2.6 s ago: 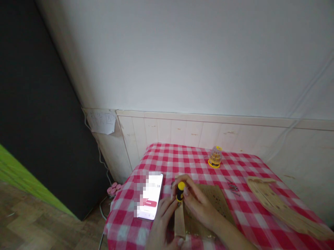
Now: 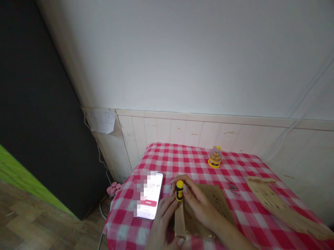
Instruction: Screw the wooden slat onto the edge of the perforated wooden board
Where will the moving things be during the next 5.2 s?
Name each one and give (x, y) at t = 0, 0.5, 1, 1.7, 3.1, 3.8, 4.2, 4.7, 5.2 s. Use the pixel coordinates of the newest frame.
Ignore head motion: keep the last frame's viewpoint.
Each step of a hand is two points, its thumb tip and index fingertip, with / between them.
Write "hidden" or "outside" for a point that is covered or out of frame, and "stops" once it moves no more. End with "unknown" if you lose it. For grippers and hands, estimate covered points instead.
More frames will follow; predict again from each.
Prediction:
yellow and black screwdriver: (180, 191) (182, 188) (181, 190) (180, 192) (182, 189) (183, 188) (185, 185) (182, 188) (181, 189)
left hand: (183, 242)/(177, 202) (183, 243)/(177, 202) (184, 242)/(178, 202) (183, 241)/(177, 202) (184, 240)/(178, 202) (181, 234)/(178, 197) (184, 239)/(179, 202) (184, 238)/(179, 202) (181, 236)/(177, 199)
right hand: (182, 184)/(172, 184) (188, 180)/(172, 176) (183, 187)/(177, 186) (184, 187)/(174, 188) (183, 187)/(176, 184) (184, 184)/(179, 182) (193, 173)/(176, 177) (184, 185)/(178, 184) (185, 182)/(177, 186)

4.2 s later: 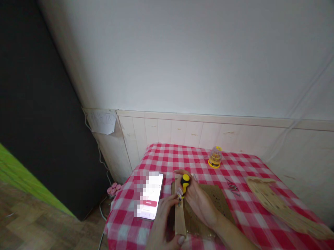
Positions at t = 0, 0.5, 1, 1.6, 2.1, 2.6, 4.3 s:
right hand: (192, 173)/(176, 177) (184, 185)/(178, 184) (185, 181)/(177, 186) (182, 186)/(180, 184) (185, 182)/(176, 186) unknown

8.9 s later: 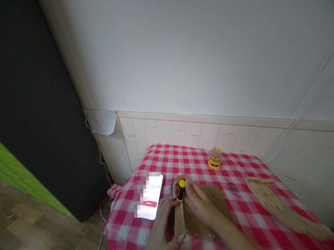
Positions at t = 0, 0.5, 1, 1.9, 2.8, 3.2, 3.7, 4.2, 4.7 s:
right hand: (185, 180)/(175, 186) (186, 181)/(176, 184) (183, 184)/(178, 184) (186, 183)/(177, 184) (188, 181)/(175, 187) (182, 186)/(175, 190) (186, 179)/(171, 184) (184, 184)/(176, 184) (183, 184)/(176, 186)

